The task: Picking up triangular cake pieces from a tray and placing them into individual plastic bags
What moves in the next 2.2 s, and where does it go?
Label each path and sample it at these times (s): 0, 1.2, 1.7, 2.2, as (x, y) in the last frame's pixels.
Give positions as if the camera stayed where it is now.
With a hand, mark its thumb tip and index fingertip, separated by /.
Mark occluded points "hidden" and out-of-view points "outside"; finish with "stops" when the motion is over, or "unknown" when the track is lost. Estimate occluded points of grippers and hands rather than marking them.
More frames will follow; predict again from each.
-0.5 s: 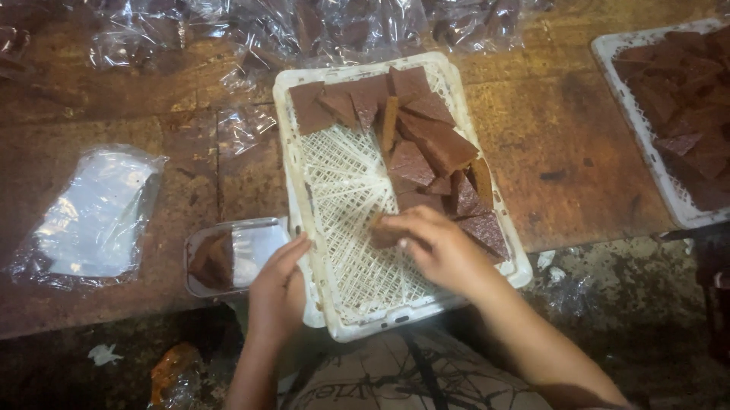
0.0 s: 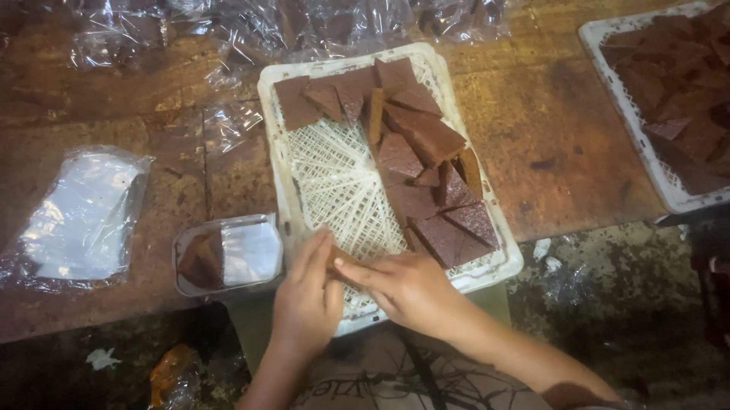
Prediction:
triangular brown cake piece: (339, 261) (377, 260) (430, 322) hidden
small clear plastic bag: hidden (375, 270) (426, 312) hidden
left hand: (326, 275)/(329, 235) (363, 284)/(363, 254) (401, 313)/(405, 315) (217, 239)/(218, 227)
right hand: (369, 280)/(339, 262) (392, 261)/(377, 249) (446, 254)/(453, 255) (486, 250)/(497, 212)

